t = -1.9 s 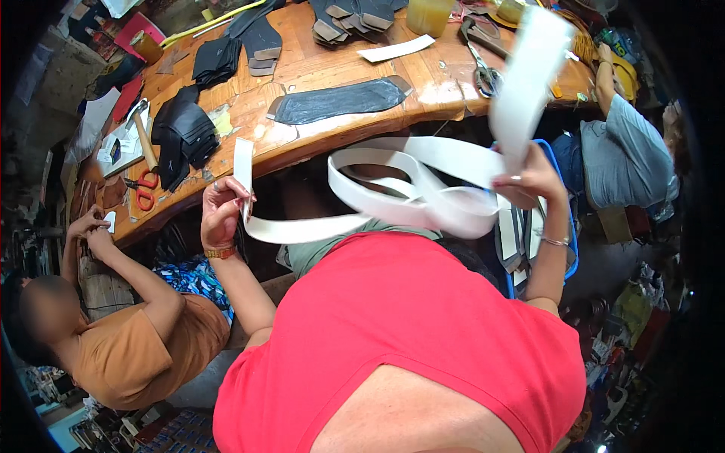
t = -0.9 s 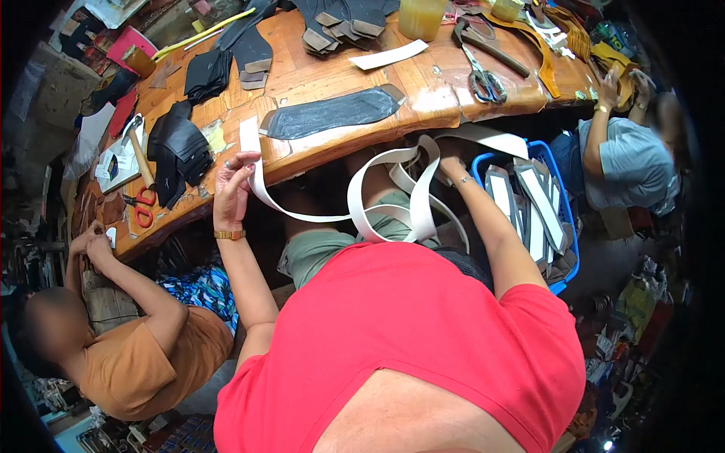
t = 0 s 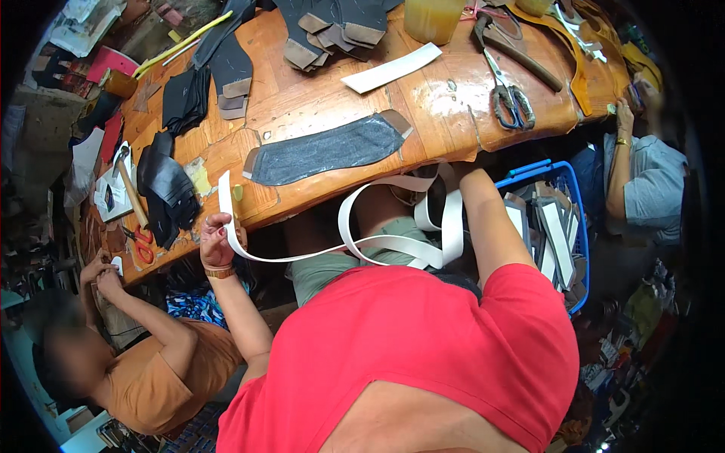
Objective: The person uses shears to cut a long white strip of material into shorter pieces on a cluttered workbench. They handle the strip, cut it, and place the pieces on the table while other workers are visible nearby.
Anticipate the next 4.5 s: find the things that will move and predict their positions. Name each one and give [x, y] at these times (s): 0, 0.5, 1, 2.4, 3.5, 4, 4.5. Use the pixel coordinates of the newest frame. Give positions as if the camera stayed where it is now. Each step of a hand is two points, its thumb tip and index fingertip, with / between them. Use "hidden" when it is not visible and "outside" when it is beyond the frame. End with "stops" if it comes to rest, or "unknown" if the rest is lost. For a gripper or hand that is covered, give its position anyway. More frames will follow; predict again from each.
long white strip: [346, 221] [348, 232] [416, 249] [331, 101] [279, 99] [296, 274] [284, 319]
second long white strip: [463, 198] [473, 233] [477, 246] hidden hidden hidden hidden
left hand: [218, 233]/[224, 217] [314, 248]/[315, 231] [366, 230]/[365, 221] [251, 157]/[236, 157] [179, 171]/[159, 171] [185, 252]/[163, 230] [187, 236]/[119, 184]
right hand: [444, 135]/[449, 136] [436, 140]/[439, 142] [441, 174]/[442, 182] [430, 138]/[436, 138] [438, 189]/[439, 181] [413, 182]/[401, 166] [460, 192]/[461, 187]

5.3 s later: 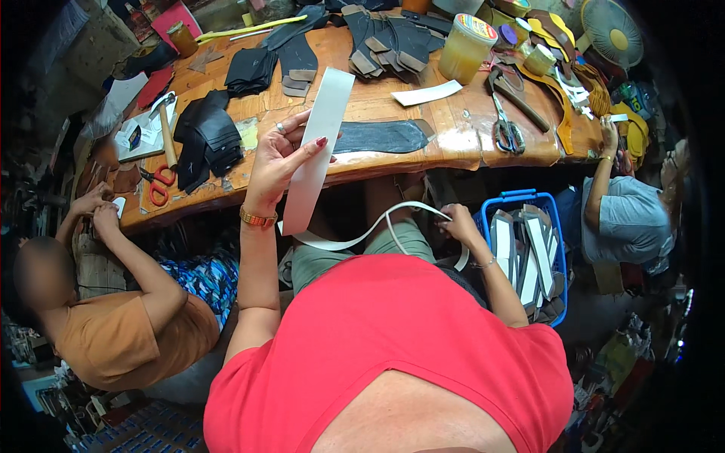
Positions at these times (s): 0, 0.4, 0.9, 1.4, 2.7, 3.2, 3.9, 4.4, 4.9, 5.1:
long white strip: [334, 245] [354, 228] [351, 235] [347, 234] [328, 222] [325, 223] [324, 231] [338, 222] [342, 221] [353, 214]
left hand: [323, 140]/[320, 111] [340, 131]/[339, 104] [314, 178]/[330, 166] [288, 219]/[301, 207] [297, 354]/[292, 349] [295, 355]/[291, 350] [291, 364]/[289, 360] [294, 314]/[294, 309] [336, 278]/[330, 274] [330, 279]/[325, 271]
right hand: [438, 227]/[439, 223] [466, 280]/[462, 242] [430, 266]/[421, 260] [440, 280]/[437, 274] [453, 304]/[457, 293] [454, 303]/[458, 297] [449, 302]/[456, 294] [459, 325]/[464, 327] [463, 326]/[466, 326] [471, 316]/[473, 315]

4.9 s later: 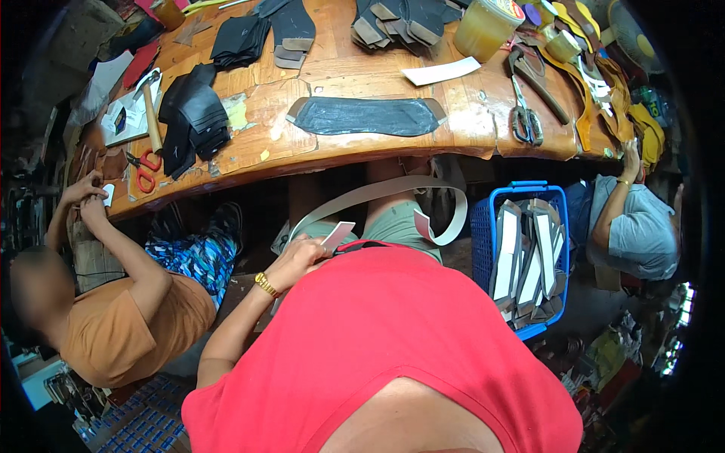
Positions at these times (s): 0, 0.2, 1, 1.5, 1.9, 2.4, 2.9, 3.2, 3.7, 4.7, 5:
long white strip: [340, 204] [353, 197] [321, 203] [296, 149] [285, 116] [293, 120] [300, 113] [302, 100] [310, 98] [280, 118] [280, 118]
short white strip piece: [442, 72] [442, 72] [442, 72] [442, 72] [442, 72] [429, 73] [406, 18] [375, 19] [379, 11] stops
round lid with colourful label: [504, 8] [504, 8] [504, 8] [504, 8] [504, 8] [504, 8] [504, 8] [504, 8] [504, 8] outside outside
left hand: [332, 266]/[327, 260] [325, 267]/[321, 257] [378, 185]/[390, 104] [298, 167]/[296, 137] [284, 120]/[277, 113] [308, 127]/[300, 111] [332, 118]/[309, 90] [330, 106]/[301, 82] [327, 108]/[302, 77] [506, 49]/outside [497, 46]/[472, 10]
right hand: [461, 318]/[464, 316] [470, 309]/[472, 307] [403, 138]/[401, 129] [454, 104]/[462, 108] [493, 92]/[499, 88] [451, 81]/[431, 61] [415, 11]/[413, 6] outside outside [472, 9]/[494, 0] [501, 12]/outside

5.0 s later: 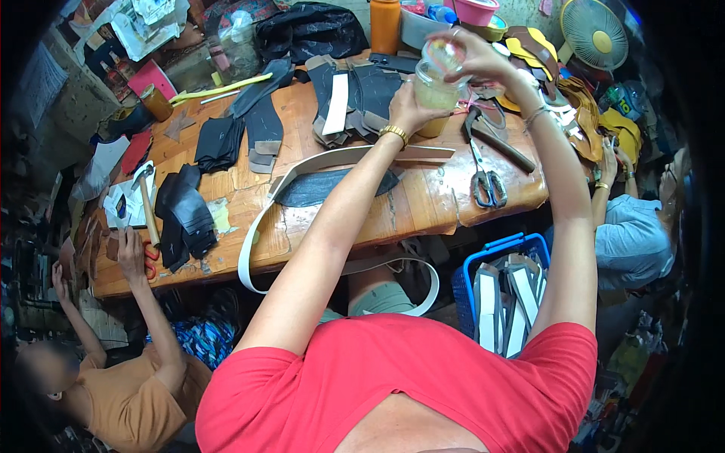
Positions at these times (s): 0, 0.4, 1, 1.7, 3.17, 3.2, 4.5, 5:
long white strip: [261, 215] [261, 215] [253, 224] [253, 218] [288, 243] [288, 243] [300, 233] [313, 227]
round lid with colourful label: [443, 55] [478, 136] [464, 157] stops
black leather piece with brown tips: [323, 187] [323, 187] [323, 187] [308, 182] [291, 198] stops
left hand: [450, 113]/[423, 81] [442, 120]/[406, 70] [340, 200]/[353, 189] [323, 174]/[324, 162] [355, 215]/[360, 198] [355, 214]/[360, 197] [290, 265]/[296, 248] [318, 244]/[323, 231]
right hand: [447, 78]/[431, 38] [479, 160]/[474, 120] [452, 106]/[427, 66] [445, 107]/[445, 78] [420, 186]/[438, 162] [421, 185]/[440, 160] [314, 258]/[321, 212] [432, 107]/[438, 65]

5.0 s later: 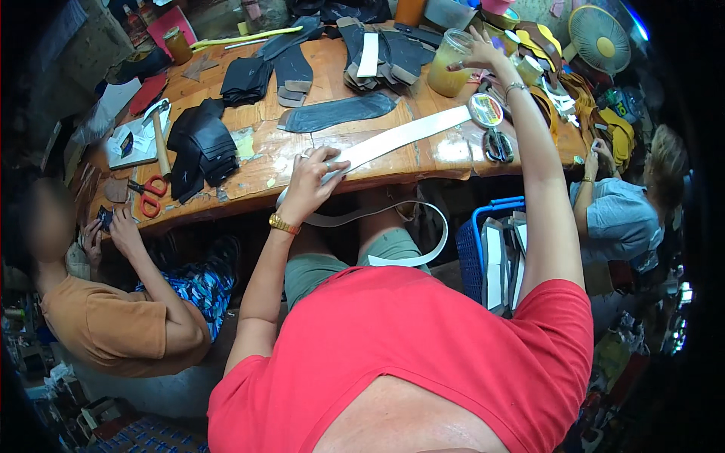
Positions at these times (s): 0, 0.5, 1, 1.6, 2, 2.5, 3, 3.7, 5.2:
long white strip: [328, 170] [335, 163] [332, 165] [299, 184] [280, 194] [276, 194] [259, 183] [316, 144] [316, 197]
left hand: [341, 178]/[346, 165] [342, 173]/[347, 160] [340, 174]/[342, 163] [302, 197]/[304, 171] [273, 213]/[268, 186] [280, 203]/[269, 191] [257, 204]/[245, 185] [340, 150]/[320, 127] [309, 219]/[307, 182]
right hand: [450, 72]/[457, 39] [463, 40]/[479, 28] [387, 159]/[397, 131] [412, 145]/[435, 118] [349, 184]/[356, 137] [302, 215]/[303, 172] [422, 135]/[396, 97] outside [379, 154]/[373, 115]

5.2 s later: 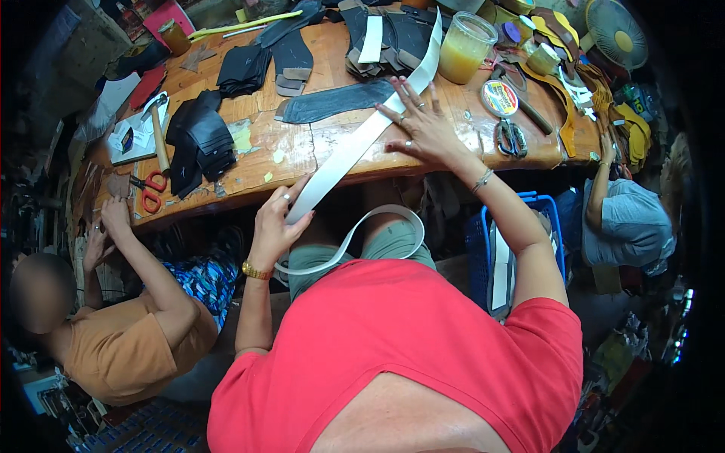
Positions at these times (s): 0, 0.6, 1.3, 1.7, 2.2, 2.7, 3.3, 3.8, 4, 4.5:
long white strip: [317, 190] [310, 201] [312, 179] [318, 131] [338, 123] [359, 133] [377, 142] [366, 147] stops
left hand: [310, 213]/[307, 176] [297, 211]/[301, 205] [293, 200]/[299, 187] [309, 143]/[309, 108] [331, 116]/[327, 88] [357, 129]/[365, 117] [370, 146]/[379, 135] [351, 158]/[361, 148] stops
right hand: [385, 145]/[379, 103] [349, 196]/[345, 157] [427, 52]/[450, 33] outside outside [464, 20]/[473, 13] [469, 45]/[484, 32] [413, 129]/[404, 95] [407, 113]/[407, 79] [407, 113]/[405, 78]

